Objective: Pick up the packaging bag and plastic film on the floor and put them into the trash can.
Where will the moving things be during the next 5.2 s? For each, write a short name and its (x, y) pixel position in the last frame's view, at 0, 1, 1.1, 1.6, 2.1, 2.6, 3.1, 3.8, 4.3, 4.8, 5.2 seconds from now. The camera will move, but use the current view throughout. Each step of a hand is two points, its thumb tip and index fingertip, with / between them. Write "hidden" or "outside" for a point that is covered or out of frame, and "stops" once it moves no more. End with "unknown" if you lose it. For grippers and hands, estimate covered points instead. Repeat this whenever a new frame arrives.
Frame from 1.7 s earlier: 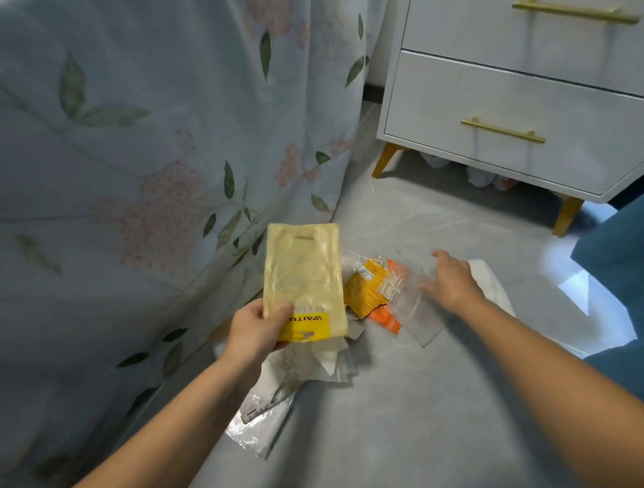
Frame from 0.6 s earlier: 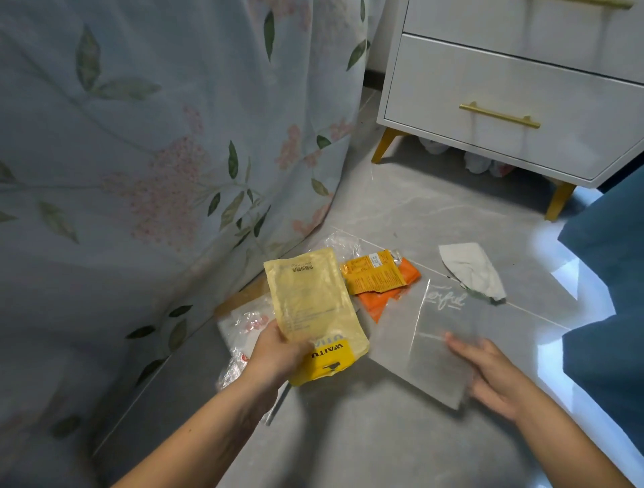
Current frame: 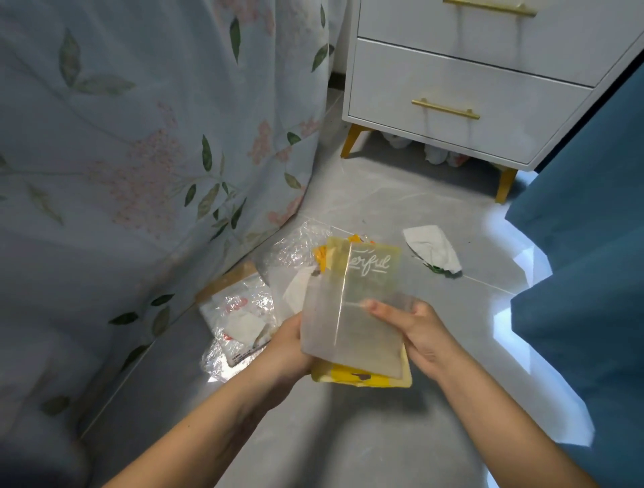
large yellow packaging bag: (360, 337) hidden hidden hidden hidden outside outside outside hidden hidden hidden

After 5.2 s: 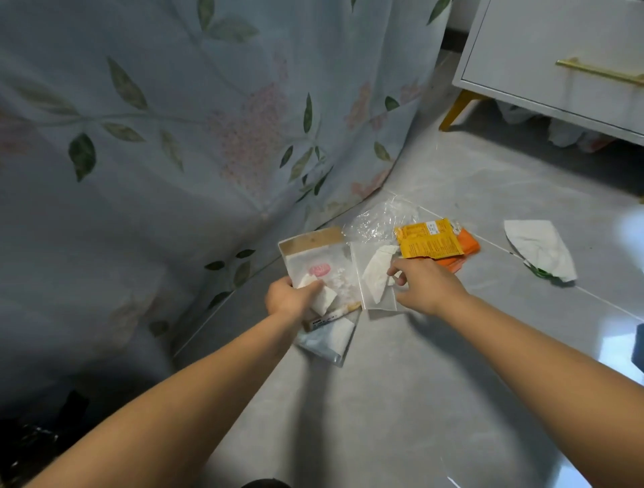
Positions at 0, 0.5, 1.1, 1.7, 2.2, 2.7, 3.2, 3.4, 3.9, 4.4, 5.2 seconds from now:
clear packaging bag with brown header: (320, 277) (314, 273) outside hidden hidden hidden hidden hidden outside outside outside
left hand: (321, 283)/(311, 284) (308, 285)/(306, 281) unknown
right hand: (399, 290)/(388, 273) (377, 265)/(382, 253) unknown

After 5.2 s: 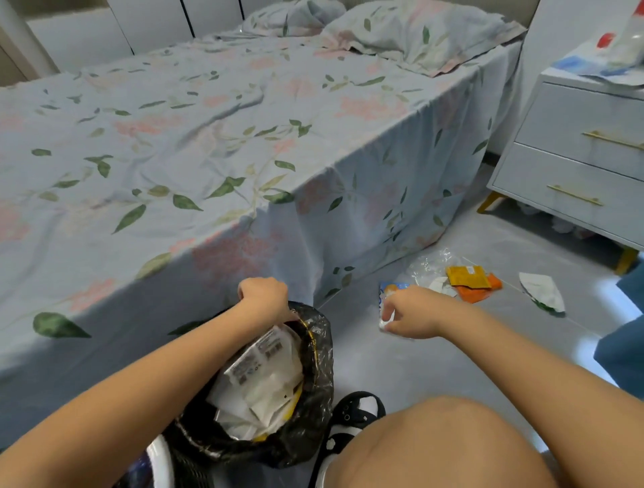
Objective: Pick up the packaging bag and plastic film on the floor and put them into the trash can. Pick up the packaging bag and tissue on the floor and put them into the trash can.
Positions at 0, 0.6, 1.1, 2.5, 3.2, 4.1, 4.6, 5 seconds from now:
blue wrapper with clear plastic bag: (389, 300) (389, 300) (400, 310) (398, 307) (411, 306) (257, 338) (232, 328) (230, 336)
plain white tissue: (441, 287) (441, 287) (441, 287) (426, 296) (450, 281) (309, 328) (273, 321) (244, 315)
left hand: (300, 312)/(272, 307) (392, 311)/(384, 313) (409, 306)/(386, 304) (406, 299)/(399, 300) (420, 296)/(413, 297) (244, 330)/(246, 331) (195, 353)/(212, 330) (191, 341)/(194, 323)
right hand: (391, 324)/(393, 323) (499, 305)/(491, 290) (462, 310)/(450, 303) (427, 296)/(432, 298) (455, 290)/(455, 288) (279, 301)/(271, 323) (219, 319)/(216, 324) (229, 320)/(197, 329)

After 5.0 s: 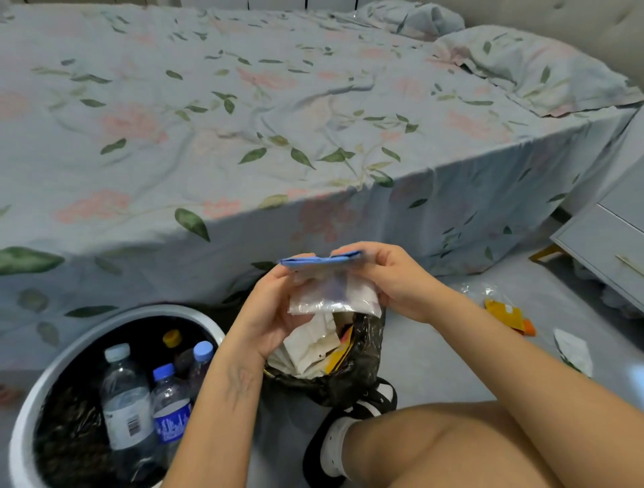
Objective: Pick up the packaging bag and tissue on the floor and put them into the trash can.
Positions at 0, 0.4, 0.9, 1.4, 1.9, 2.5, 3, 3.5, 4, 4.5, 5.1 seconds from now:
blue wrapper with clear plastic bag: (328, 280) (331, 288) (336, 306) (312, 326) (311, 349) (277, 346) stops
plain white tissue: (361, 264) (340, 251) (336, 272) (334, 307) hidden hidden hidden hidden hidden hidden hidden
flat clear zip bag: (471, 319) (471, 319) (471, 319) (471, 319) (471, 319) (471, 319) (471, 319) (471, 319) (471, 319) (467, 309) (480, 301)
crinkled clear plastic film: (477, 292) (477, 292) (477, 292) (477, 292) (477, 292) (477, 292) (477, 292) (477, 292) (477, 292) (475, 290) (498, 273)
left hand: (310, 270)/(320, 257) (323, 288)/(326, 283) (321, 295)/(305, 264) (308, 308)/(305, 311) (312, 341)/(309, 337) (326, 318)/(311, 295) (438, 293)/(436, 292) (446, 321)/(443, 314) (456, 320)/(440, 303) (457, 315)/(452, 313) (468, 307)/(467, 306)
right hand: (346, 265)/(329, 261) (360, 280)/(332, 273) (341, 290)/(352, 292) (359, 307)/(360, 278) (372, 297)/(365, 290) (398, 303)/(390, 301) (536, 335)/(538, 332) (533, 350)/(529, 344) (478, 291)/(488, 280) (467, 296)/(471, 296) (495, 278)/(497, 277)

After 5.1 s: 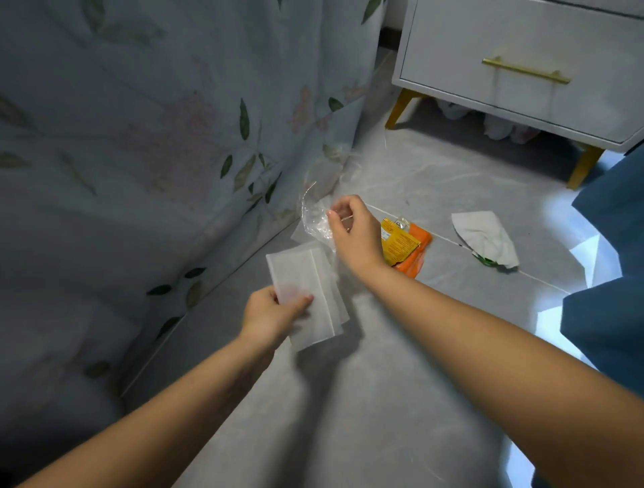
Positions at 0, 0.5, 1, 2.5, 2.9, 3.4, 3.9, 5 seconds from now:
flat clear zip bag: (307, 295) (262, 327) hidden hidden outside outside outside outside
crinkled clear plastic film: (324, 206) (370, 265) (15, 379) hidden outside outside hidden hidden
left hand: (310, 294)/(307, 295) (275, 329)/(270, 328) unknown
right hand: (331, 212)/(332, 210) (366, 269)/(368, 271) (54, 390)/(73, 371) unknown

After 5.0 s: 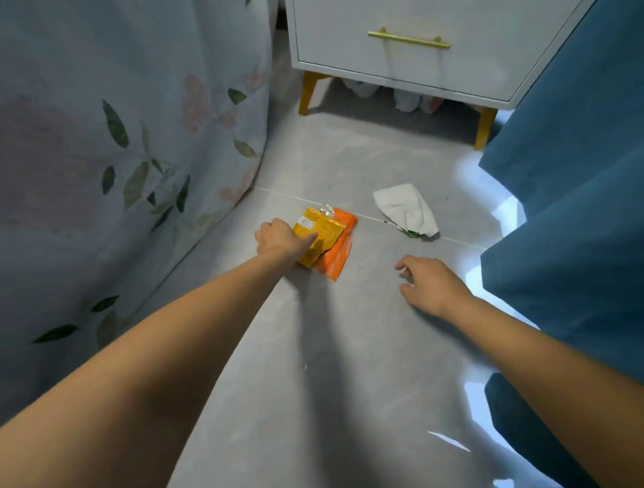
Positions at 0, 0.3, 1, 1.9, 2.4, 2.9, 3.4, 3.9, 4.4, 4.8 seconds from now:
small golden-yellow packet: (316, 235) (327, 227) (326, 243) (288, 274) (22, 449) hidden hidden hidden hidden hidden
orange packet: (336, 247) (343, 245) (349, 244) (315, 286) outside hidden hidden hidden hidden hidden
white tissue with green print: (406, 210) (406, 210) (398, 204) (372, 249) (222, 335) hidden hidden hidden hidden hidden
left hand: (319, 233)/(283, 232) (338, 249)/(299, 228) (345, 251)/(331, 242) (303, 282)/(293, 271) (74, 456)/(76, 416) unknown
right hand: (403, 283)/(396, 267) (408, 285)/(397, 269) (383, 227)/(398, 193) (362, 247)/(367, 249) (198, 336)/(203, 332) unknown

